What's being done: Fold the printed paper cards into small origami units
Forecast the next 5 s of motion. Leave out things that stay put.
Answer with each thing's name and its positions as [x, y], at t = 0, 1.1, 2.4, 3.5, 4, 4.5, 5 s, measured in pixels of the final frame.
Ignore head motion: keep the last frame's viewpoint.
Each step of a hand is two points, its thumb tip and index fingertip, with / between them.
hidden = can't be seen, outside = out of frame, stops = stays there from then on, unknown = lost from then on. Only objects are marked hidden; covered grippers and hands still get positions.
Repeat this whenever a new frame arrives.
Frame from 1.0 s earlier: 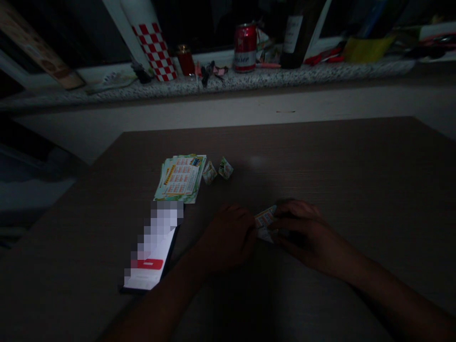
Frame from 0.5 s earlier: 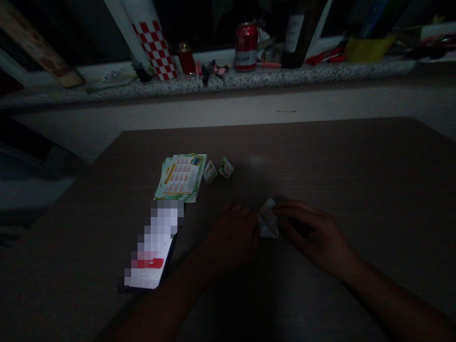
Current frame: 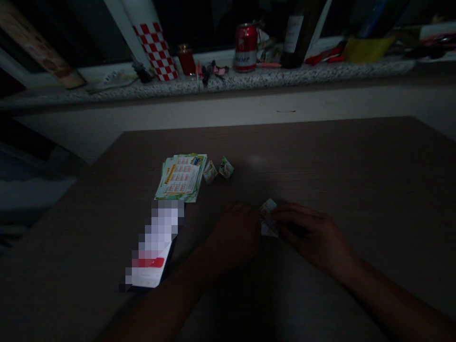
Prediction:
partly folded printed paper card: [268, 219] [264, 223] [262, 232] [274, 227] [274, 228] [270, 226] [273, 230]
left hand: [258, 225]/[258, 225] [257, 227]/[258, 227] [256, 219]/[261, 214] [264, 224]/[266, 223] [263, 229]/[268, 227] [270, 239]/[275, 239] [268, 234]/[270, 236]
right hand: [280, 224]/[270, 220] [276, 228]/[265, 217] [283, 233]/[277, 229] [288, 227]/[286, 228] [294, 234]/[290, 233] [286, 242]/[279, 247] [290, 245]/[281, 249]

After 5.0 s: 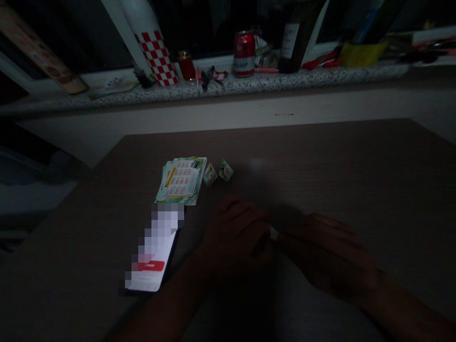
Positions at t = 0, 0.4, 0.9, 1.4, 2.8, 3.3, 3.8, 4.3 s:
partly folded printed paper card: [273, 233] [271, 227] [280, 221] [267, 219] [271, 231] [268, 232] [267, 228] [267, 226]
left hand: [268, 237]/[270, 238] [249, 223]/[254, 226] [240, 218]/[241, 218] [264, 221]/[258, 205] [257, 248]/[268, 248] [256, 244]/[259, 245] [258, 233]/[259, 233] [258, 228]/[256, 229]
right hand: [289, 247]/[281, 251] [296, 242]/[291, 244] [301, 233]/[295, 232] [285, 217]/[287, 208] [278, 237]/[269, 231] [276, 242]/[268, 227] [273, 237]/[265, 227] [276, 236]/[269, 230]

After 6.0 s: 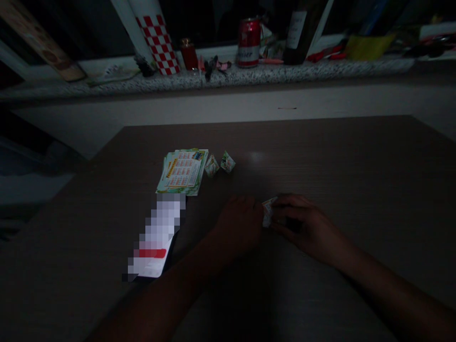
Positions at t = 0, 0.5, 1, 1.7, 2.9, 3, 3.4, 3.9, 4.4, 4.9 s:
left hand: [259, 219]/[258, 217] [259, 217]/[254, 219] [256, 214]/[252, 216] [257, 214]/[252, 215] [271, 225]/[251, 216] [271, 223]/[251, 217] [269, 224]/[249, 219] [257, 223]/[248, 221] [245, 218]/[243, 217] [258, 220]/[258, 221]
right hand: [275, 224]/[270, 221] [274, 226]/[271, 227] [276, 227]/[274, 229] [277, 228]/[261, 217] [278, 227]/[261, 216] [278, 227]/[261, 216] [276, 227]/[261, 216] [277, 227]/[263, 216] [276, 229]/[262, 216] [279, 226]/[274, 225]

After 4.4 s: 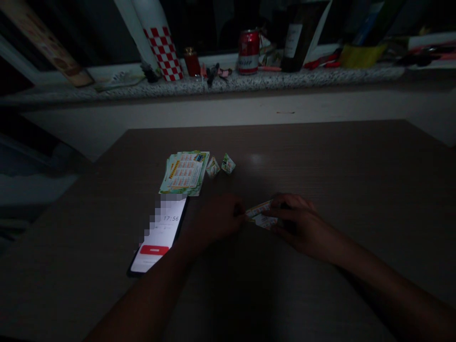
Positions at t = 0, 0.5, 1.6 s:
partly folded printed paper card: [262, 215] [267, 211] [276, 220]
left hand: [245, 218]/[243, 217] [257, 219]/[257, 220] [272, 227]/[269, 232]
right hand: [275, 228]/[261, 215] [277, 224]/[272, 223] [283, 233]/[280, 239]

